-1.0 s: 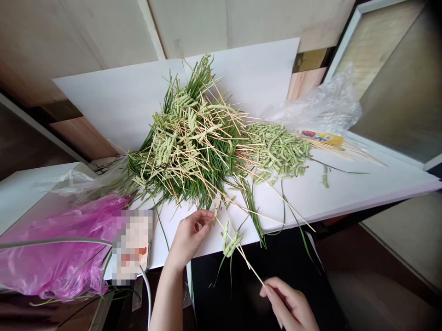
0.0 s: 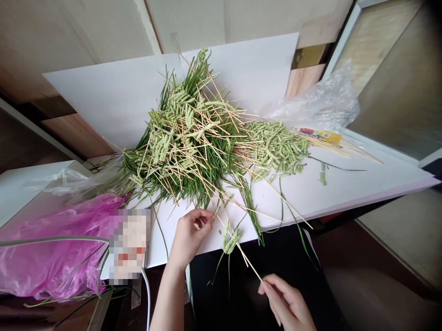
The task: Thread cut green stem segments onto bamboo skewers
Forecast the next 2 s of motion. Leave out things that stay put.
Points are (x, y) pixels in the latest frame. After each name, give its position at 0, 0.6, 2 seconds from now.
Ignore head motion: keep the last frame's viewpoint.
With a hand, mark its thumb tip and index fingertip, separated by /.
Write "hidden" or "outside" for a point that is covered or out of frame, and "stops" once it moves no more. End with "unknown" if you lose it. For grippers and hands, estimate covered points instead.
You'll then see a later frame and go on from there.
bamboo skewer with green segments: (242, 253) (244, 250) (264, 179)
left hand: (214, 218)/(216, 218) (218, 213)/(218, 214) (206, 210)/(211, 211)
right hand: (264, 281)/(259, 299) (264, 280)/(259, 298) (280, 207)/(273, 209)

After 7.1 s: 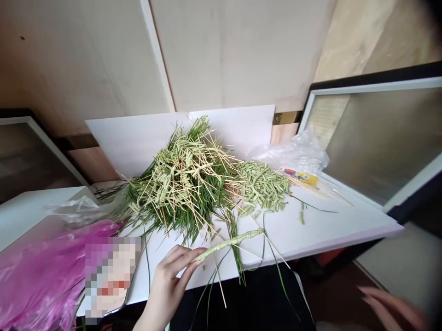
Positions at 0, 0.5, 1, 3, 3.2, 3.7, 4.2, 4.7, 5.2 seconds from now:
long green stem: (229, 243) (222, 278) (232, 286) (200, 316) (200, 261) (209, 237) (209, 243) (221, 239) (232, 245)
left hand: (199, 261)/(208, 253) (205, 284)/(219, 269) (228, 292)/(230, 285) (205, 305)/outside (202, 264)/(204, 264) (215, 249)/(212, 234) (210, 244)/(207, 240) (230, 242)/(223, 251) (239, 251)/(226, 261)

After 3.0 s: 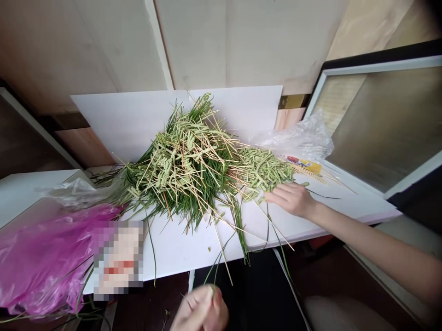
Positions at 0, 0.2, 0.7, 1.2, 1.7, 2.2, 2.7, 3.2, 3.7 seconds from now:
long green stem: (209, 291) (205, 241) (214, 218) (214, 224) (226, 221) (238, 226) (214, 218) (233, 223) (233, 223)
left hand: (213, 280)/(221, 308) (207, 243)/(208, 244) (219, 230)/(216, 215) (214, 225)/(211, 222) (235, 223)/(228, 231) (246, 231)/(232, 241) (211, 222)/(208, 224) (195, 221)/(191, 212) (196, 223)/(194, 217)
right hand: (262, 204)/(262, 208) (250, 199)/(249, 203) (218, 219)/(205, 210) (221, 221)/(225, 231) (231, 220)/(237, 227) (240, 222)/(244, 228) (238, 208)/(238, 211) (271, 193)/(268, 190) (315, 178)/(319, 176)

